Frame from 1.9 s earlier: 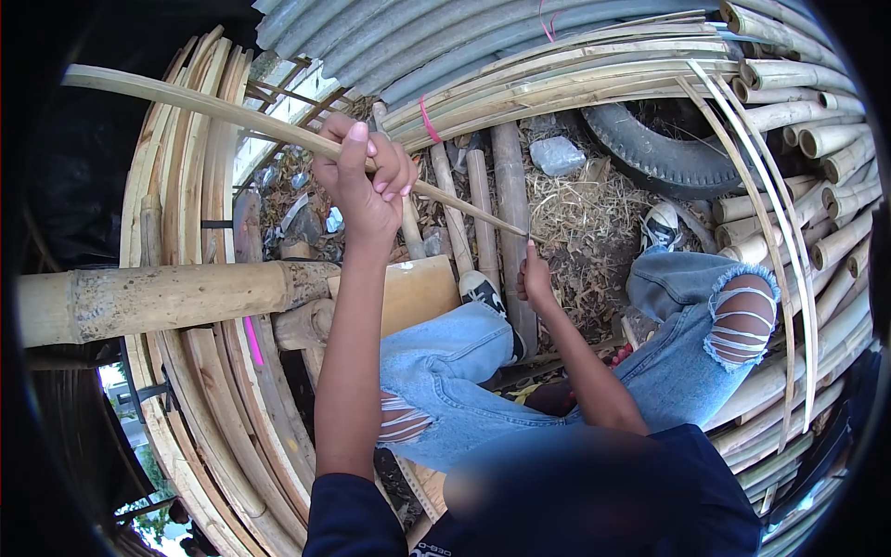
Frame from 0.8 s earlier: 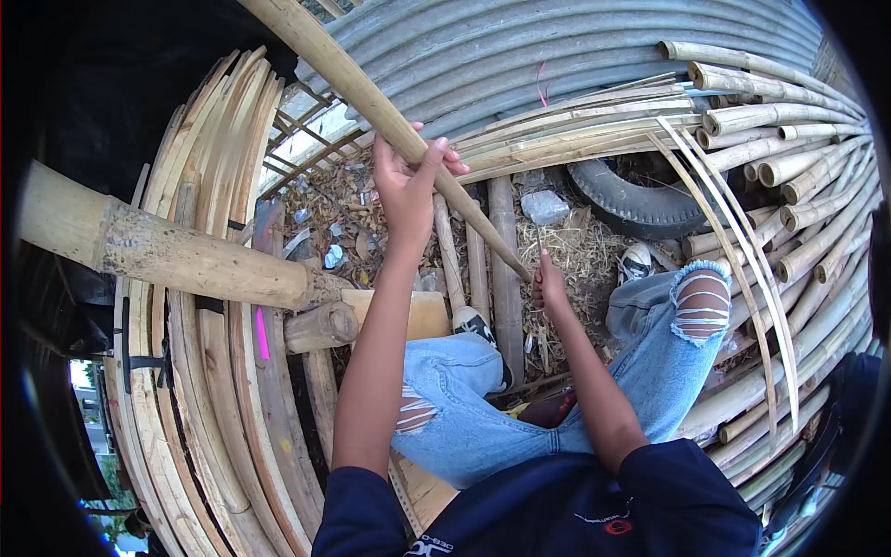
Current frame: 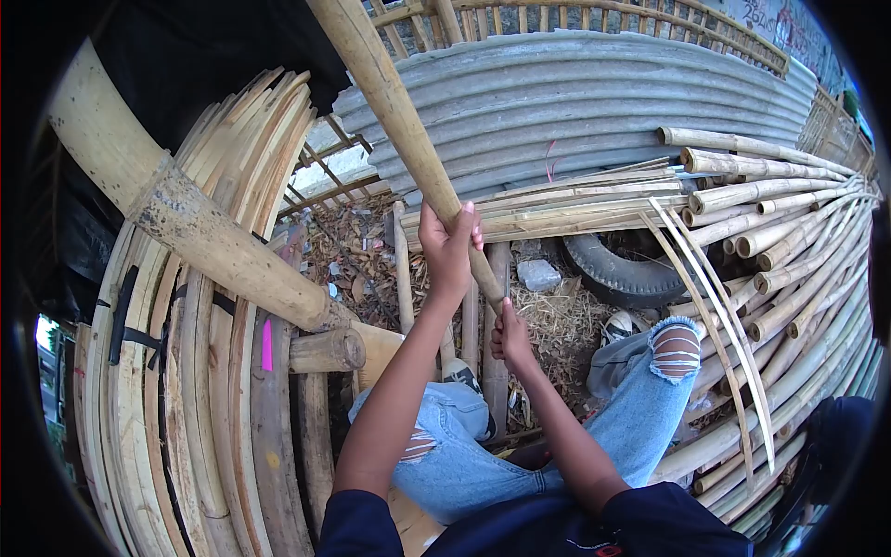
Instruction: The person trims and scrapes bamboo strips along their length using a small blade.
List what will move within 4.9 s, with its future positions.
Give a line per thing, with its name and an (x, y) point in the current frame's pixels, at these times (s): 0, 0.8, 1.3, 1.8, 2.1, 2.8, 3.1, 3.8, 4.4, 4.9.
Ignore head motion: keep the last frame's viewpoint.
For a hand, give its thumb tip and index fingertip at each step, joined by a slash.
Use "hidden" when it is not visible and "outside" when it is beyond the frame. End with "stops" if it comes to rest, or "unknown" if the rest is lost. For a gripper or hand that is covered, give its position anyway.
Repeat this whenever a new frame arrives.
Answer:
long split bamboo strip: (426, 170) (454, 173) (417, 151) (414, 170) (438, 168) (446, 163) (446, 166) (459, 167) (456, 168) (473, 170)
small knife: (505, 291) (517, 326) (531, 337) (517, 295) (522, 309) (518, 300) (527, 330) (516, 301) (528, 314) (522, 318)
left hand: (471, 205)/(460, 208) (496, 206)/(482, 211) (463, 192)/(442, 162) (417, 198)/(463, 205) (443, 197)/(490, 213) (444, 183)/(486, 199) (445, 186)/(487, 204) (448, 174)/(489, 194) (446, 177)/(488, 199) (465, 177)/(504, 201)
right hand: (509, 298)/(504, 327) (522, 323)/(521, 346) (533, 334)/(532, 356) (524, 302)/(522, 333) (522, 314)/(519, 338) (519, 310)/(514, 335) (526, 329)/(520, 354) (520, 311)/(510, 334) (529, 318)/(520, 340) (520, 331)/(513, 354)

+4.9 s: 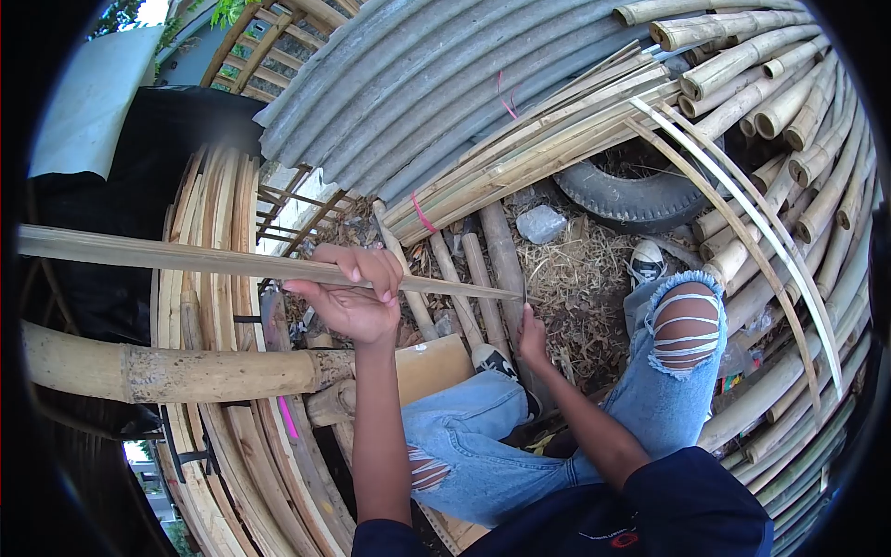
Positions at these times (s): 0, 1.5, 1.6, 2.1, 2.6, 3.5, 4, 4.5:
long split bamboo strip: (290, 269) (297, 262) (298, 261) (304, 250) (307, 254) (314, 259) (321, 262) (344, 236)
small knife: (525, 294) (519, 286) (507, 287) (508, 288) (520, 291) (519, 291) (530, 295) (519, 292)
left hand: (285, 283)/(352, 273) (285, 278)/(353, 267) (283, 278)/(350, 265) (274, 267)/(337, 248) unknown
right hand: (527, 309)/(527, 337) (519, 303)/(517, 330) (511, 305)/(505, 332) (513, 302)/(513, 327) (523, 302)/(521, 325) (522, 305)/(518, 329) (531, 307)/(527, 329) (522, 306)/(515, 323)

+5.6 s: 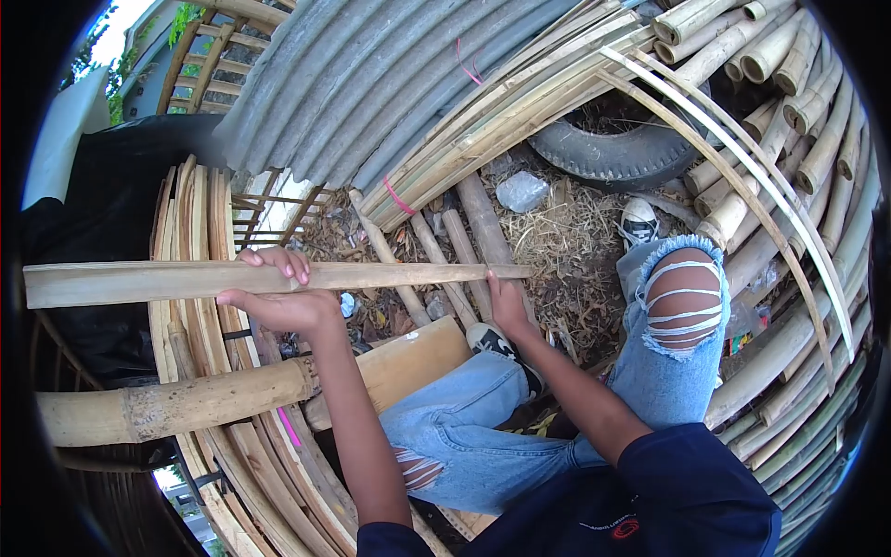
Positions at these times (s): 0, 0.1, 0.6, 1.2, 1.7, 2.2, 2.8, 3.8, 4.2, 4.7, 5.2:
long split bamboo strip: (270, 278) (266, 277) (264, 277) (269, 275) (267, 270) (264, 269) (273, 262) (278, 260) (275, 259) stops
small knife: (487, 266) (477, 267) (484, 268) (497, 271) (489, 265) (485, 269) (503, 263) (513, 269) (516, 268) (483, 259) (509, 269)
left hand: (212, 306)/(261, 261) (212, 302)/(261, 258) (209, 305)/(252, 262) (210, 301)/(257, 256) (212, 301)/(260, 257) (215, 292)/(262, 248) (214, 287)/(266, 241) (213, 283)/(267, 242) unknown
right hand: (493, 272)/(499, 292) (484, 278)/(484, 294) (492, 276)/(499, 299) (502, 275)/(508, 298) (495, 280)/(503, 298) (493, 279)/(499, 297) (505, 276)/(510, 295) (515, 269)/(520, 289) (514, 267)/(522, 286) (486, 268)/(492, 285) (510, 269)/(517, 286)

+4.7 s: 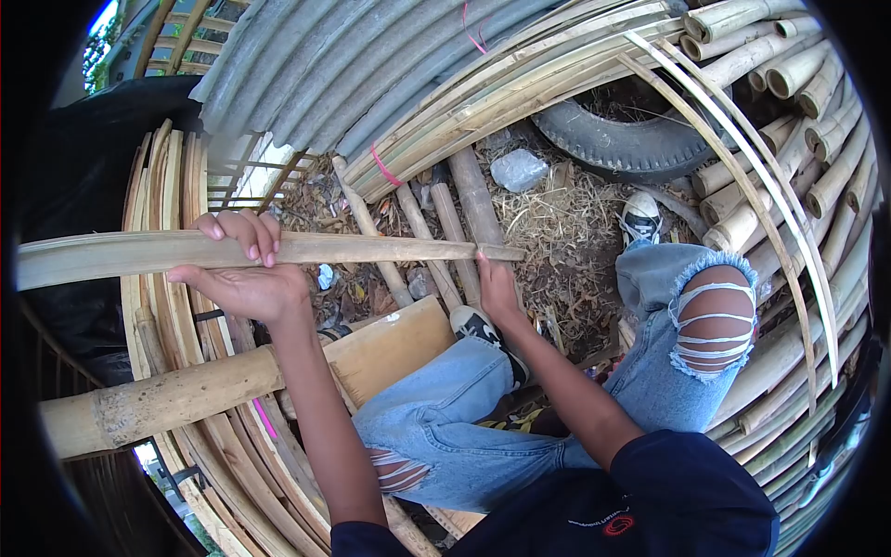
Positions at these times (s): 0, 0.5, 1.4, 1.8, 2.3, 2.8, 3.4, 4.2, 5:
long split bamboo strip: (234, 253) (230, 250) (225, 264) (197, 400) (205, 393) (205, 377) (202, 375) (204, 368) (204, 360)
small knife: (476, 244) (502, 254) (509, 255) (477, 270) (465, 281) (477, 278) (453, 283) (482, 272) (488, 280)
left hand: (163, 278)/(221, 228) (157, 276)/(211, 221) (161, 297)/(214, 242) (118, 454)/(131, 401) (134, 441)/(149, 396) (126, 426)/(142, 379) (124, 425)/(141, 377) (121, 418)/(139, 373) (118, 407)/(136, 362)
right hand: (480, 254)/(484, 271) (504, 255)/(508, 273) (507, 263)/(515, 282) (481, 279)/(490, 292) (466, 291)/(475, 305) (481, 287)/(493, 299) (459, 287)/(472, 300) (485, 278)/(494, 293) (492, 289)/(501, 300)

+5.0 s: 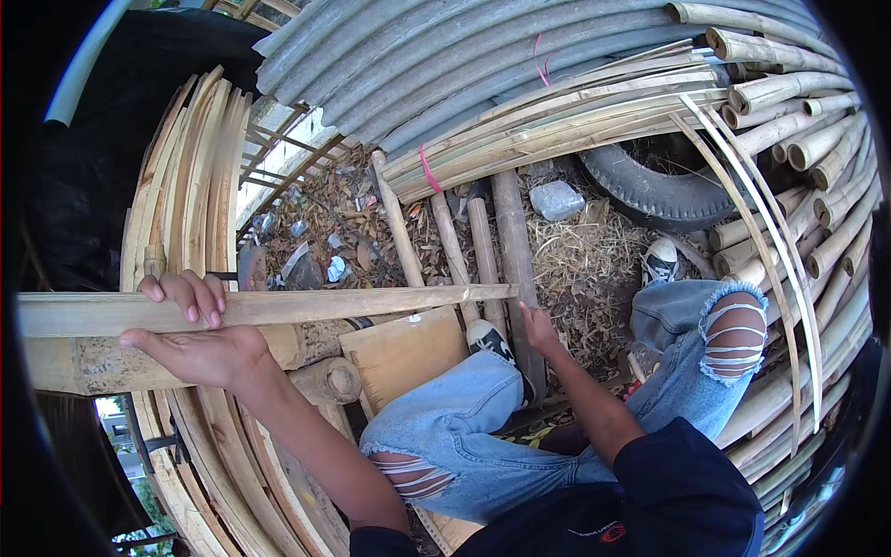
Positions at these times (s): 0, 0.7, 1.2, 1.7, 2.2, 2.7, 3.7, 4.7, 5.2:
long split bamboo strip: (256, 308) (259, 315) (272, 320) (283, 323) (284, 322) (292, 325) (271, 341) (254, 366) (268, 339)
small knife: (518, 297) (472, 284) (485, 291) (480, 294) (484, 288) (496, 291) (468, 288) (502, 287) (512, 286)
left hand: (115, 342)/(158, 290) (114, 351)/(162, 303) (118, 359)/(162, 328) (113, 367)/(163, 340) (113, 363)/(163, 333) (114, 373)/(165, 349) (116, 371)/(166, 343) (122, 398)/(171, 361) (122, 385)/(170, 362)
right hand: (522, 306)/(525, 318) (483, 298)/(485, 324) (495, 304)/(497, 331) (484, 307)/(482, 334) (490, 298)/(489, 323) (505, 297)/(501, 323) (477, 303)/(481, 336) (508, 294)/(506, 325) (509, 296)/(511, 321)

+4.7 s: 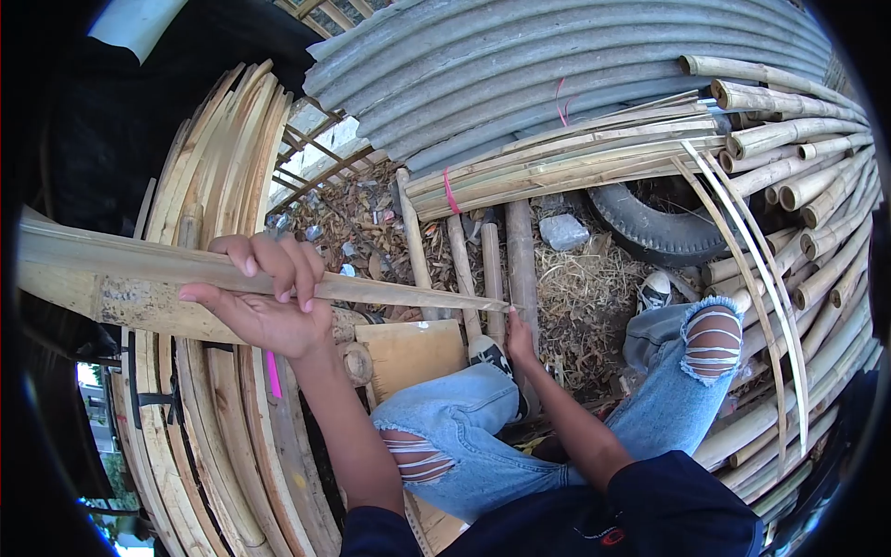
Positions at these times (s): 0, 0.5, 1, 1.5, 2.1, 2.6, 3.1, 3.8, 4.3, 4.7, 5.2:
long split bamboo strip: (331, 287) (341, 273) (339, 269) (334, 265) (359, 263) (357, 260) (349, 261) (348, 260) (352, 261) stops
left hand: (177, 295)/(251, 268) (179, 286)/(249, 270) (181, 274)/(250, 257) (179, 262)/(241, 242) (185, 244)/(241, 227) (186, 246)/(244, 224) (187, 242)/(244, 225) (185, 241)/(242, 221) (186, 244)/(242, 222) stops
right hand: (514, 307)/(510, 336) (515, 311)/(514, 334) (516, 318)/(511, 341) (517, 320)/(512, 340) (521, 313)/(517, 329) (525, 305)/(521, 329) (506, 306)/(502, 323) (527, 308)/(526, 327) (527, 311)/(525, 330) (527, 316)/(528, 332) (524, 306)/(524, 325)

